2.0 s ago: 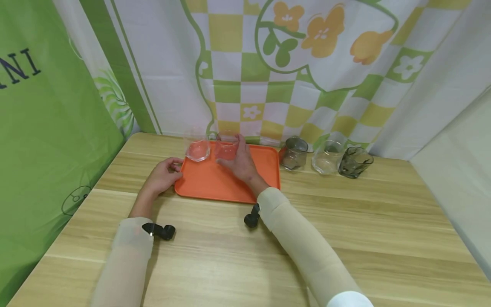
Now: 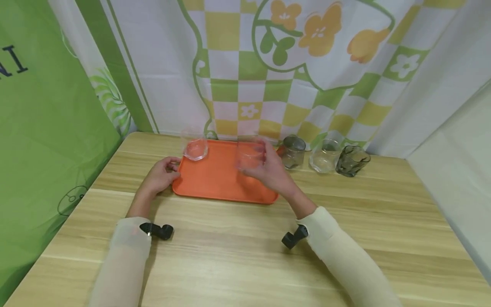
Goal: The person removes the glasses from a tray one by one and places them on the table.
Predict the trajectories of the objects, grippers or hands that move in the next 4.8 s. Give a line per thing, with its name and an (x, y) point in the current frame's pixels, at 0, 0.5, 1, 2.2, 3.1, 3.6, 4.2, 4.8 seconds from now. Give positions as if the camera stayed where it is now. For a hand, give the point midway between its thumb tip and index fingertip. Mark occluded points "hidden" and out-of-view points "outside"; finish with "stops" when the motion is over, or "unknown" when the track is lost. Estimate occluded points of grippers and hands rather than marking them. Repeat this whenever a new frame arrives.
pink tinted glass: (250, 154) (286, 165) (322, 173) (383, 179) (380, 169) stops
right hand: (251, 154) (285, 167) (323, 173) (387, 173) (384, 165) stops

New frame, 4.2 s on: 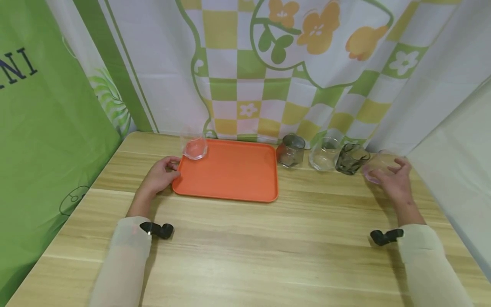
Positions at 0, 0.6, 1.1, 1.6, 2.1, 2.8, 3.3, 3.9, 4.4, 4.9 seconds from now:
right hand: (383, 165) (386, 165) (400, 163) (372, 159) (323, 162) (272, 167) (247, 163) (229, 157) (211, 147) (202, 143)

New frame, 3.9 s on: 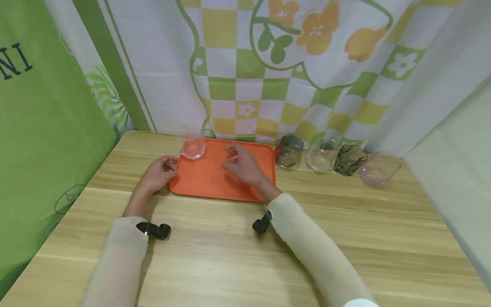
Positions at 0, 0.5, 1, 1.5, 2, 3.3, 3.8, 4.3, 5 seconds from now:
clear faceted glass: (192, 143) (192, 143) (192, 143) (192, 143) (191, 142) (208, 143) (238, 155) (279, 166) (326, 177)
right hand: (227, 157) (209, 146) (200, 142) (198, 140) (198, 140) (213, 141) (241, 154) (281, 168) (330, 176)

